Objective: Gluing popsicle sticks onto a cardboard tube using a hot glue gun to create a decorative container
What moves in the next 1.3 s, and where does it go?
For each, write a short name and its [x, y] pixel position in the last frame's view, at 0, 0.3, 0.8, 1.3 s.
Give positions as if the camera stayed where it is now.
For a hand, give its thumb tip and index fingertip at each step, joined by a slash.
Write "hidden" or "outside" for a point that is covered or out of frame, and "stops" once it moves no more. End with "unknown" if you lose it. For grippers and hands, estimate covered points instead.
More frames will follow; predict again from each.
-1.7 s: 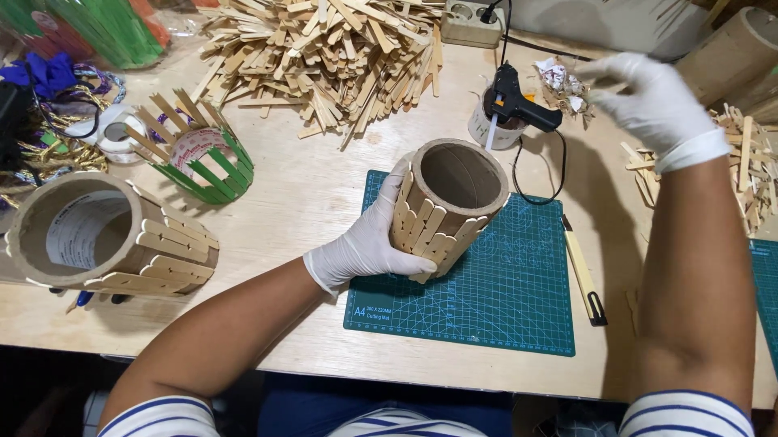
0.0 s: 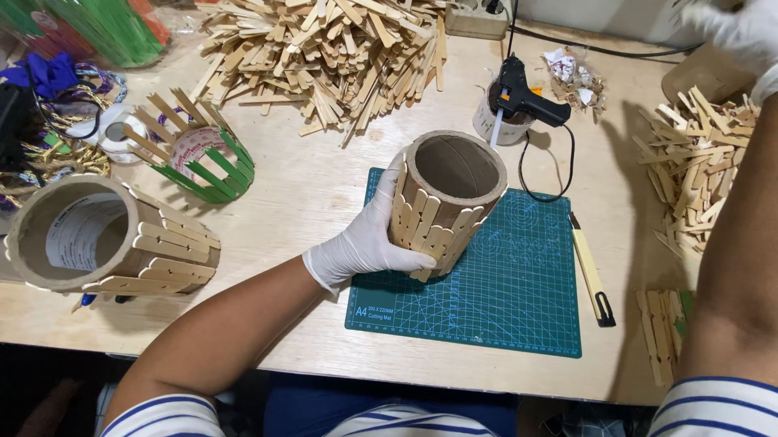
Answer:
right hand: [752, 12]/[745, 5] [664, 91]/[669, 45] [540, 167]/[531, 158] [535, 174]/[539, 160]

